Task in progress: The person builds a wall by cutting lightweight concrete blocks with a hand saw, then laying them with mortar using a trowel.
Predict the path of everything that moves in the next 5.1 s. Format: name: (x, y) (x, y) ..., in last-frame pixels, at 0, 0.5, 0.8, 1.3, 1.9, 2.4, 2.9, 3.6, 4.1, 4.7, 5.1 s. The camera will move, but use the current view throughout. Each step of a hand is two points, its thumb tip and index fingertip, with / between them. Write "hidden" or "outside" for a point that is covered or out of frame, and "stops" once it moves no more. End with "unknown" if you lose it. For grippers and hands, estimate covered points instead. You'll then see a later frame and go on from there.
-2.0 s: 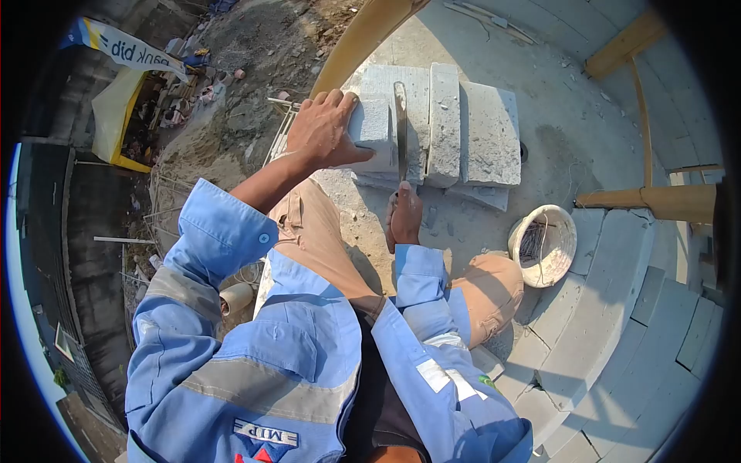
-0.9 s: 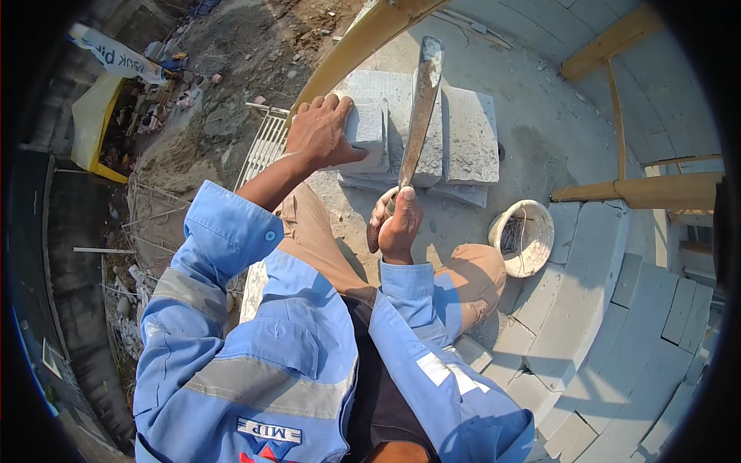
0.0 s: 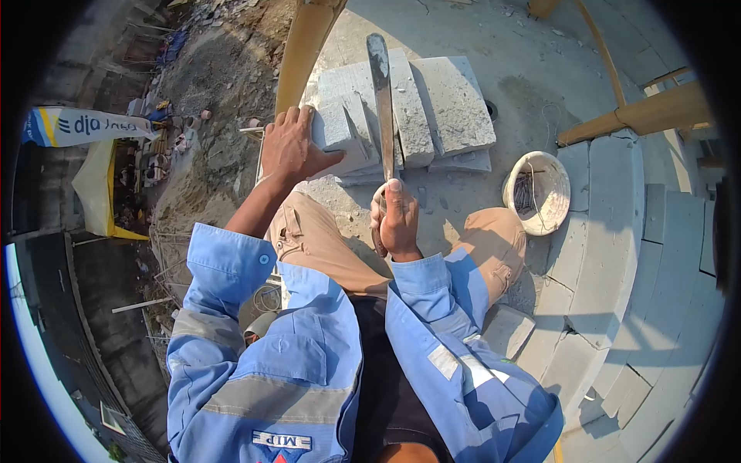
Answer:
machete with orange handle: (384, 116) (353, 120) (360, 133) (355, 132) (407, 98) (448, 115) (448, 115) (448, 115) hidden hidden hidden
small cut lightweight concrete block: (338, 137) (336, 136) (334, 136) (335, 137) (337, 137) (341, 139) (505, 387) hidden hidden outside outside
left hand: (336, 161)/(309, 115) (337, 152)/(311, 109) (335, 154)/(311, 113) (337, 158)/(312, 115) (338, 155)/(309, 112) (329, 162)/(310, 116) (484, 428)/(453, 320) unknown
right hand: (395, 183)/(378, 206) (381, 170)/(377, 195) (372, 179)/(373, 186) (385, 175)/(377, 190) (412, 136)/(421, 147) (398, 258)/(409, 252) (584, 440)/(573, 417) unknown

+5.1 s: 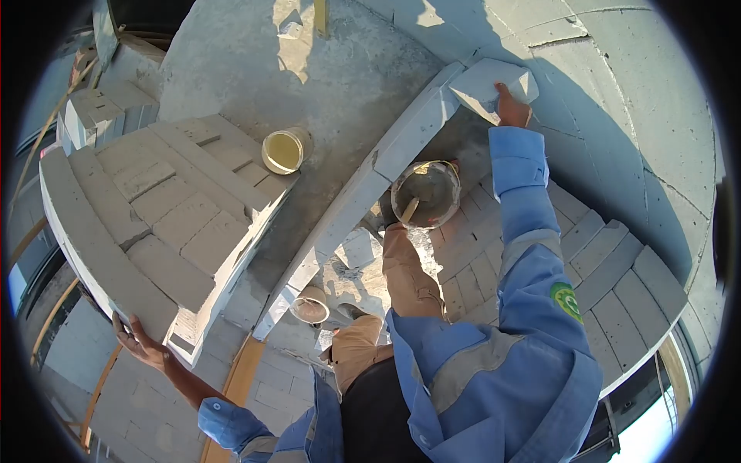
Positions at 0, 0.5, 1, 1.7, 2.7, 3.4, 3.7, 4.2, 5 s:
small cut lightweight concrete block: (493, 89) (493, 87) (485, 79) (481, 71) (483, 73) (485, 73) (483, 73) (462, 154) (349, 402)
left hand: (129, 315)/(114, 310) (129, 319)/(114, 315) (130, 321)/(114, 316) (132, 328)/(116, 319) (131, 328)/(115, 318) (128, 328)/(113, 312) (131, 335)/(118, 314) (133, 313)/(118, 311) (351, 408)/(354, 390)
right hand: (495, 83)/(513, 102) (492, 81)/(517, 106) (490, 70)/(515, 95) (485, 59)/(512, 90) (491, 62)/(520, 89) (490, 57)/(514, 83) (489, 57)/(512, 83) (474, 150)/(489, 163) (347, 411)/(341, 399)

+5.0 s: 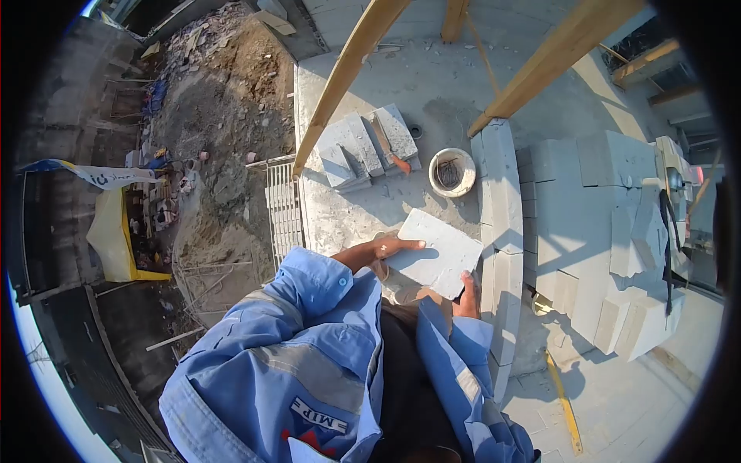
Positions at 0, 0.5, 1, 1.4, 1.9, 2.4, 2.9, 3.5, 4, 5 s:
machete with orange handle: (386, 144) (386, 144) (378, 140) (378, 149) (380, 165) (389, 155) (380, 146) (393, 138) (389, 139) (383, 148)
small cut lightweight concrete block: (437, 253) (348, 178) (334, 160) (334, 162) (350, 161) (369, 153) stops
left hand: (424, 245)/(422, 245) (350, 197)/(336, 170) (335, 173)/(322, 155) (335, 174)/(322, 153) (349, 171)/(342, 149) (367, 162)/(359, 140) stops
right hand: (459, 282)/(461, 265) (423, 209)/(429, 211) (392, 167)/(394, 152) (383, 169)/(390, 169) (384, 187)/(385, 193) (395, 178)/(389, 183) (384, 165)/(383, 170) (395, 161)/(388, 165) (392, 163)/(386, 168) (383, 164)/(383, 171)

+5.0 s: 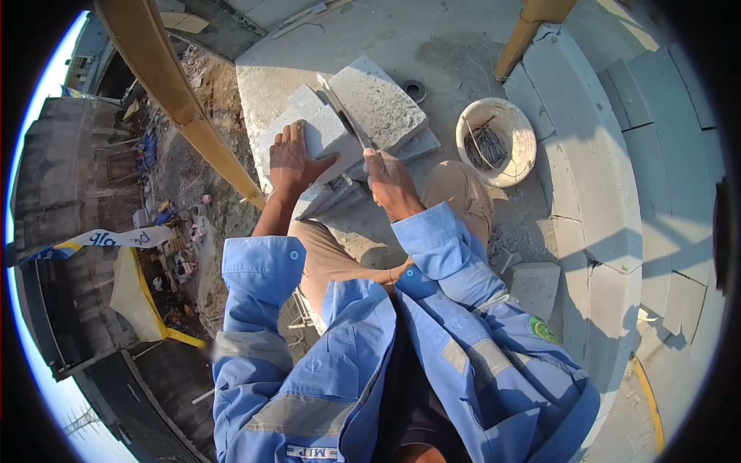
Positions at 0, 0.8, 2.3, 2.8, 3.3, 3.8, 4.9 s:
machete with orange handle: (346, 116) (345, 116) (348, 89) (359, 131) (345, 144) (337, 139) (337, 118)
small cut lightweight concrete block: (328, 139) (329, 140) (332, 138) (330, 142) (315, 155) stops
left hand: (334, 159)/(303, 125) (335, 157)/(301, 125) (336, 158)/(300, 123) (335, 158)/(302, 119) (322, 174)/(289, 138) stops
right hand: (363, 152)/(370, 169) (371, 152)/(375, 164) (378, 153)/(379, 153) (375, 160)/(380, 172) (368, 174)/(371, 182) (365, 167)/(365, 176) (372, 160)/(369, 179)

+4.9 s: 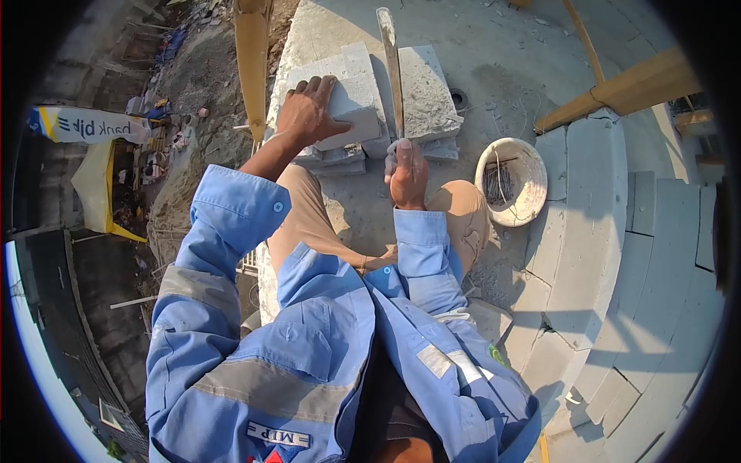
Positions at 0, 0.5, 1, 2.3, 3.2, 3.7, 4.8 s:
machete with orange handle: (395, 83) (406, 79) (394, 80) (398, 83) (391, 85) (380, 106) (385, 100)
right hand: (408, 139)/(392, 155) (406, 139)/(387, 147) (400, 137)/(387, 149) (407, 141)/(389, 153) (404, 140)/(389, 155) (392, 146)/(382, 162) (401, 143)/(391, 161)

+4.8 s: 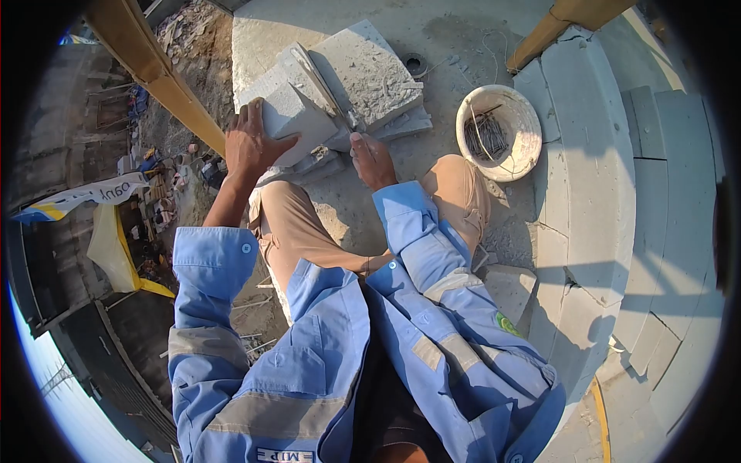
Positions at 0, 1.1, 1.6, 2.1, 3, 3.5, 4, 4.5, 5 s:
machete with orange handle: (326, 96) (329, 114) (324, 98) (320, 101) (310, 101) (318, 104) (325, 107) (317, 102) (328, 108)
right hand: (356, 135)/(356, 154) (353, 136)/(354, 159) (356, 136)/(357, 157) (350, 140)/(351, 161) (336, 138)/(336, 154) (343, 144)/(339, 158) (347, 138)/(350, 157) (342, 144)/(339, 161) (345, 140)/(347, 158)

